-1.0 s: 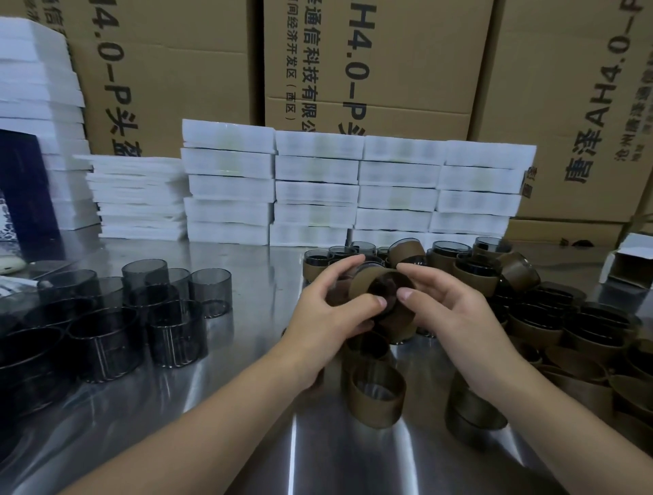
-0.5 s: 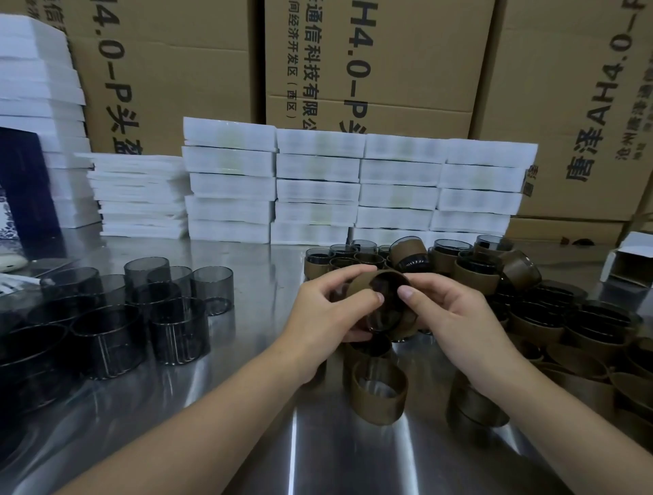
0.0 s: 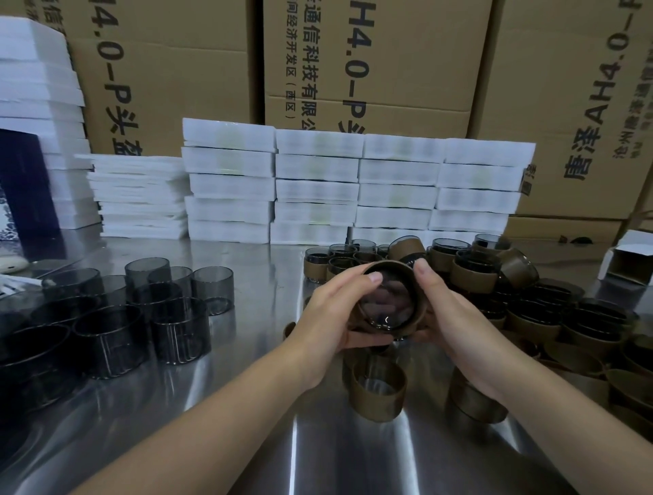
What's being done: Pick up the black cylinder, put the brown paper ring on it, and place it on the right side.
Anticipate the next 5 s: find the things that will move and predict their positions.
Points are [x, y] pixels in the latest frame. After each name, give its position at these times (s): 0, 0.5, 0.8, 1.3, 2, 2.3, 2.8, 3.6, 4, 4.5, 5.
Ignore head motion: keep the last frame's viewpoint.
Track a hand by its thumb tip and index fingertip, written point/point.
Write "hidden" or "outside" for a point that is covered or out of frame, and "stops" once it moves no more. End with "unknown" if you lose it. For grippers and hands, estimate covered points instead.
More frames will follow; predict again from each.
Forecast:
dark translucent cylinder: [388, 301] [381, 307] [382, 304] [383, 302] [453, 265] [448, 272] [437, 267] stops
brown paper ring: [389, 300] [380, 303] [382, 306] [383, 306] [447, 279] [443, 283] [433, 275] [442, 276] stops
dark translucent cylinder: [181, 331] [181, 331] [181, 331] [181, 331] [181, 331] hidden hidden [260, 333] [279, 283] [334, 268] [406, 314]
brown paper ring: [377, 389] [377, 389] [377, 389] [377, 389] [377, 389] [377, 389] [377, 389] [377, 389] [372, 377] [410, 308] [406, 276]
left hand: [385, 278]/[400, 271] [346, 251]/[389, 281] [367, 262]/[396, 286] [369, 262]/[389, 283] [265, 254]/[255, 235] [247, 282]/[232, 254] [226, 297]/[212, 292] [279, 328]/[277, 283] [292, 265]/[264, 246] [310, 254]/[341, 263] [385, 279]/[412, 295]
right hand: [416, 265]/[371, 283] [399, 277]/[361, 297] [404, 270]/[361, 293] [405, 266]/[372, 296] [443, 273]/[445, 259] [442, 280]/[439, 265] [435, 285]/[442, 250] [381, 348]/[378, 357] [360, 378]/[364, 381] [388, 314]/[434, 326] [397, 302]/[425, 282]

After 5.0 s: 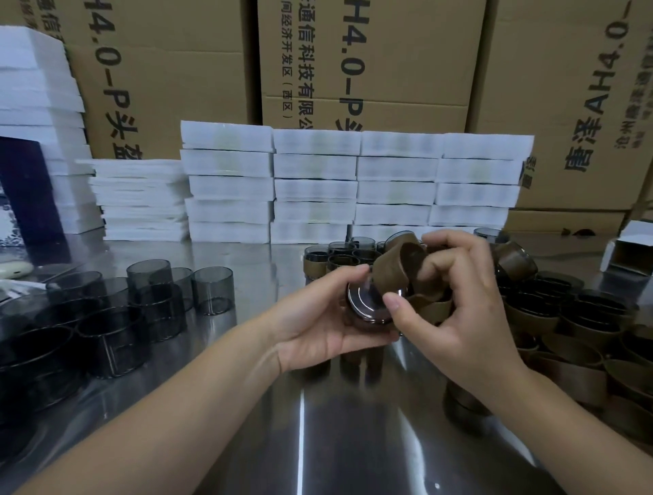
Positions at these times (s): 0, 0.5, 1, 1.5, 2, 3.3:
dark translucent cylinder: [371, 300] [381, 289] [373, 292] [385, 299] [383, 297] [381, 296]
brown paper ring: [400, 270] [388, 292] [381, 296] [390, 300] [389, 304] [379, 305]
left hand: [379, 274]/[407, 290] [387, 282]/[392, 277] [380, 300]/[378, 266] [400, 263]/[408, 283] [362, 249]/[397, 291] [354, 259]/[373, 278]
right hand: [391, 296]/[419, 276] [365, 324]/[386, 232] [391, 289]/[380, 261] [408, 260]/[366, 274] [409, 254]/[369, 293] [396, 265]/[365, 287]

